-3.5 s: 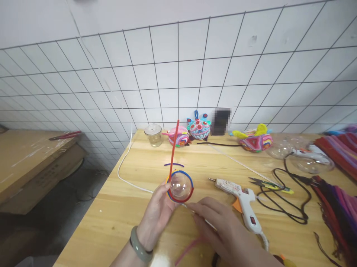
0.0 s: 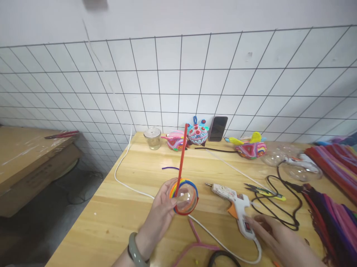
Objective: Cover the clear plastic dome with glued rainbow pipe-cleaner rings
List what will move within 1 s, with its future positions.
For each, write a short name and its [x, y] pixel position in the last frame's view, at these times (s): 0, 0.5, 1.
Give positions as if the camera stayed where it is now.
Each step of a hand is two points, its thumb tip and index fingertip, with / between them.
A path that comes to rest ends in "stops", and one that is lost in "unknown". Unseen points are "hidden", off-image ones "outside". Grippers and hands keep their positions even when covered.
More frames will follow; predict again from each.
clear plastic ball with rainbow rings: [184, 197] [190, 205] [197, 211]
red pipe cleaner: [182, 159] [229, 196] [245, 211]
left hand: [181, 197]/[180, 181] [197, 220]/[189, 189] [199, 228]/[194, 193]
right hand: [248, 217]/[251, 223] [238, 214]/[247, 227] [239, 211]/[247, 223]

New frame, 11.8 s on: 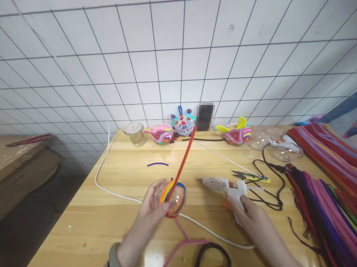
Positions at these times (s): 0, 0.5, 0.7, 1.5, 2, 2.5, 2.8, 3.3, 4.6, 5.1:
clear plastic ball with rainbow rings: [172, 198] [180, 212] [183, 218] [191, 228] [195, 231] stops
red pipe cleaner: [183, 162] [221, 193] [242, 209] [276, 255] [262, 233] [258, 231] [257, 230] [250, 221] [239, 215] [231, 210]
left hand: [170, 201]/[167, 183] [185, 225]/[178, 193] [191, 236]/[183, 198] [197, 247]/[191, 206] [200, 248]/[193, 208] [199, 248]/[193, 206] [198, 244]/[193, 206] [198, 249]/[191, 205] [197, 250]/[192, 205] [195, 247]/[192, 205]
right hand: [226, 196]/[236, 215] [234, 194]/[242, 208] [231, 216]/[233, 213] [216, 228]/[215, 238] [212, 225]/[217, 230] [209, 223]/[213, 226] [211, 222]/[212, 226] [211, 221]/[211, 224] [212, 227]/[214, 221] [211, 224]/[205, 208]

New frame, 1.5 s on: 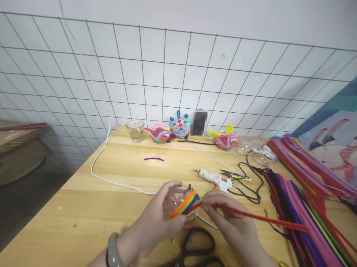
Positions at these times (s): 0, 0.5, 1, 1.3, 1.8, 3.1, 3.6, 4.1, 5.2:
red pipe cleaner: [248, 215] [239, 203] [237, 202] [236, 201] [231, 195] [223, 191] [217, 188] stops
left hand: [187, 219]/[184, 187] [189, 217]/[186, 188] [189, 216]/[185, 187] [188, 214]/[185, 186] [188, 217]/[184, 186] [187, 217]/[184, 185] [186, 213]/[185, 185] [185, 210]/[187, 186] [174, 191]/[172, 197]
right hand: [204, 203]/[203, 207] [201, 201]/[204, 204] [199, 199]/[202, 202] [200, 197]/[201, 202] [200, 196]/[200, 201] [201, 198]/[203, 197] [200, 196]/[196, 189] [199, 194]/[193, 185] [197, 195]/[195, 183]

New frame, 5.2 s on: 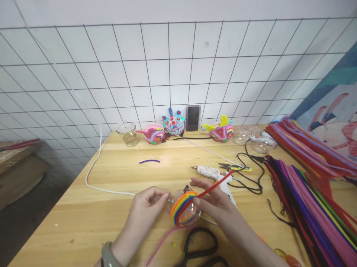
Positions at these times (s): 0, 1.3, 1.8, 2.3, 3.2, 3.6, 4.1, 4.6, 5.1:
red pipe cleaner: [213, 186] [211, 197] [212, 194] [216, 208] [213, 199] [213, 199] [218, 210] [219, 206] [217, 200]
left hand: [170, 194]/[168, 200] [181, 215]/[183, 190] [184, 210]/[182, 191] [180, 207]/[177, 189] [179, 206]/[176, 188] [179, 206]/[177, 189] [181, 210]/[176, 189] stops
right hand: [192, 196]/[191, 182] [187, 209]/[184, 191] [190, 201]/[183, 198] [193, 209]/[187, 208] [194, 204]/[189, 205] [194, 202]/[189, 204] [191, 208]/[187, 212] [192, 204]/[189, 212] [191, 201]/[192, 209]

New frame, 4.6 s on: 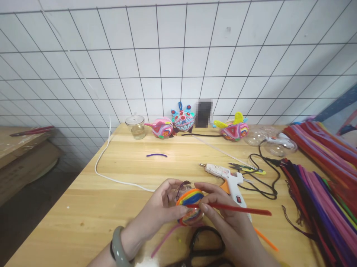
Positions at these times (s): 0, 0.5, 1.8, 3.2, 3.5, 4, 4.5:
clear plastic ball with rainbow rings: [190, 204] [190, 205] [188, 208] [186, 198] [186, 198] [167, 179] [165, 175]
red pipe cleaner: [231, 208] [229, 202] [224, 199] [238, 221] [236, 222] [165, 148] [157, 148]
left hand: [190, 209]/[186, 186] [190, 210]/[187, 187] [187, 202]/[190, 186] [188, 210]/[184, 178] [189, 209]/[184, 178] [160, 177]/[164, 168] [156, 173]/[162, 163]
right hand: [201, 202]/[198, 210] [201, 199]/[200, 207] [201, 199]/[198, 202] [208, 212]/[204, 212] [206, 212]/[200, 212] [226, 184]/[238, 195] [221, 182]/[235, 193]

